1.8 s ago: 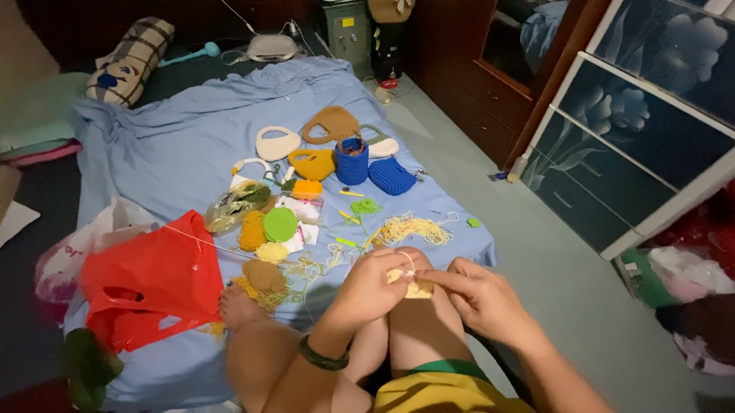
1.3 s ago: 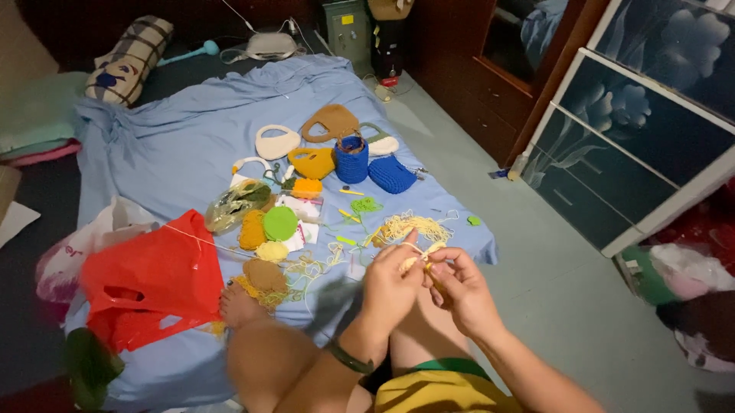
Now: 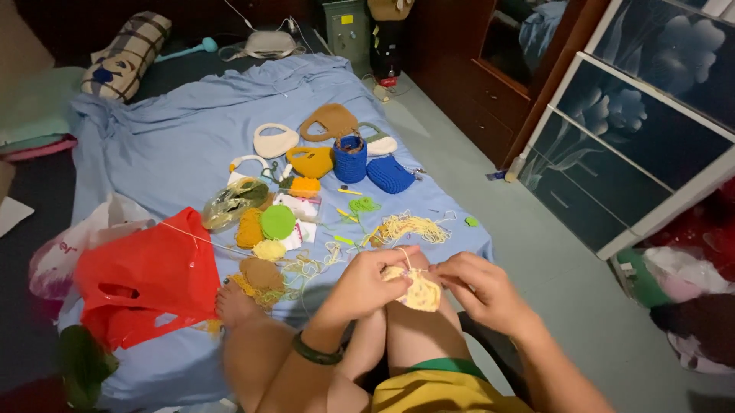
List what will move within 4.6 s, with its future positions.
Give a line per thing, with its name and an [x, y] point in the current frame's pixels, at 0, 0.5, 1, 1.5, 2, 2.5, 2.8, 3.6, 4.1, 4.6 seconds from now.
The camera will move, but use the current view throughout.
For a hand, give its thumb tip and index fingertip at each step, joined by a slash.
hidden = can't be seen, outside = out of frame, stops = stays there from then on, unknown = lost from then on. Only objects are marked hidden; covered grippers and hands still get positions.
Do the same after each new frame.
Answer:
pale yellow crochet piece: [418, 293] [416, 303] [411, 306] [421, 302] [414, 290] [431, 251] [412, 268] [415, 276] [411, 306] [417, 304]
left hand: [405, 282]/[408, 273] [390, 289]/[407, 275] [397, 293]/[421, 271] [404, 291]/[418, 275] [402, 283]/[401, 284] [419, 264]/[419, 238] [408, 267]/[412, 249] [416, 274]/[416, 260] [393, 288]/[410, 279] [397, 289]/[414, 275]
right hand: [446, 274]/[430, 275] [448, 278]/[433, 280] [454, 281]/[440, 283] [441, 281]/[419, 275] [454, 286]/[422, 278] [434, 268]/[427, 254] [443, 273]/[420, 260] [438, 270]/[433, 260] [447, 276]/[431, 283] [445, 281]/[430, 278]

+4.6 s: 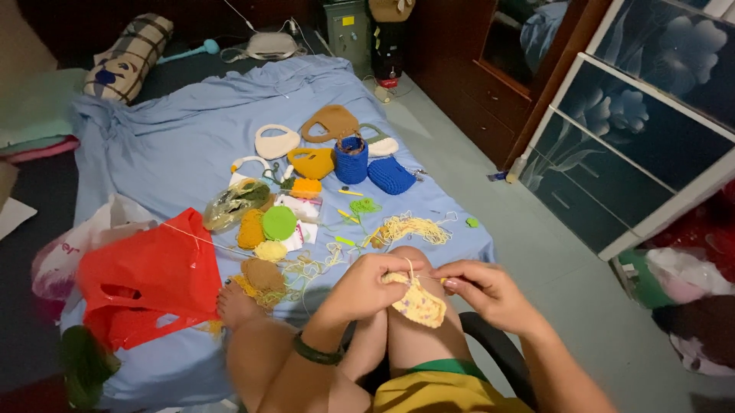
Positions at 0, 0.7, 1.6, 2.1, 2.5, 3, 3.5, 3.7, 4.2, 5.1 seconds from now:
pale yellow crochet piece: [419, 304] [414, 293] [414, 261] [429, 254] [419, 280] [416, 311] [422, 304] [421, 302] [419, 265] [410, 277]
crochet hook with yellow handle: [439, 280] hidden hidden hidden [430, 265] [433, 282] [439, 286] [436, 287] hidden hidden
left hand: [399, 289]/[416, 274] [396, 286]/[396, 285] [407, 264]/[412, 248] [410, 264]/[419, 259] [412, 278]/[418, 248] [395, 290]/[409, 287] [412, 298]/[420, 284] [406, 295]/[410, 287] [413, 277]/[420, 267] [405, 272]/[416, 261]
right hand: [447, 280]/[432, 277] [448, 289]/[421, 281] [448, 269]/[421, 262] [433, 267]/[417, 250] [440, 269]/[430, 265] [458, 275]/[436, 285] [442, 283]/[420, 278] [444, 285]/[420, 279] [453, 280]/[425, 272] [439, 274]/[414, 261]

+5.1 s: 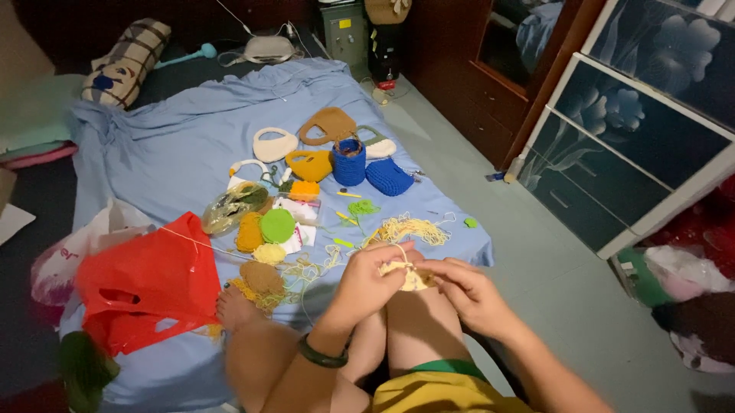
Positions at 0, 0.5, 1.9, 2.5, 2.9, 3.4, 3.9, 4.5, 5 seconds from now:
pale yellow crochet piece: [410, 278] [419, 263] [414, 295] [424, 255] [413, 272] [411, 276] [414, 286] [409, 313] [416, 302]
crochet hook with yellow handle: hidden [430, 267] hidden hidden hidden hidden [430, 269] [434, 286] [433, 279]
left hand: [404, 272]/[415, 261] [420, 271]/[422, 261] [404, 289]/[395, 294] [408, 270]/[423, 252] [417, 269]/[414, 235] [401, 273]/[417, 263] [408, 284]/[411, 274] [398, 299]/[425, 276] [403, 297]/[401, 300]
right hand: [438, 274]/[414, 261] [438, 269]/[432, 260] [448, 286]/[419, 281] [455, 286]/[422, 270] [435, 273]/[423, 262] [436, 279]/[417, 268] [439, 277]/[430, 270] [456, 281]/[438, 286] [442, 292]/[417, 283]

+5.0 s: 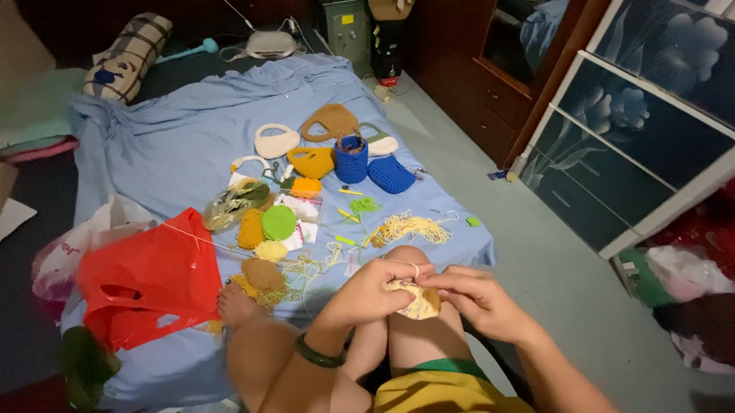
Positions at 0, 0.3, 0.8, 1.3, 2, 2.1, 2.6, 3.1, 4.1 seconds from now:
pale yellow crochet piece: [418, 301] [405, 279] [431, 244] [409, 262] [417, 287] [415, 293] [413, 315] [414, 299] [441, 235]
left hand: [405, 295]/[403, 298] [406, 282]/[418, 275] [420, 263]/[425, 236] [400, 267]/[409, 248] [410, 284]/[419, 253] [407, 284]/[422, 252] [398, 297]/[421, 278] [408, 295]/[431, 269] [422, 267]/[423, 246]
right hand: [444, 290]/[419, 282] [466, 289]/[422, 278] [440, 271]/[427, 261] [452, 272]/[421, 264] [443, 276]/[433, 271] [452, 273]/[435, 275] [461, 279]/[445, 288] [450, 289]/[420, 280] [440, 271]/[434, 263]

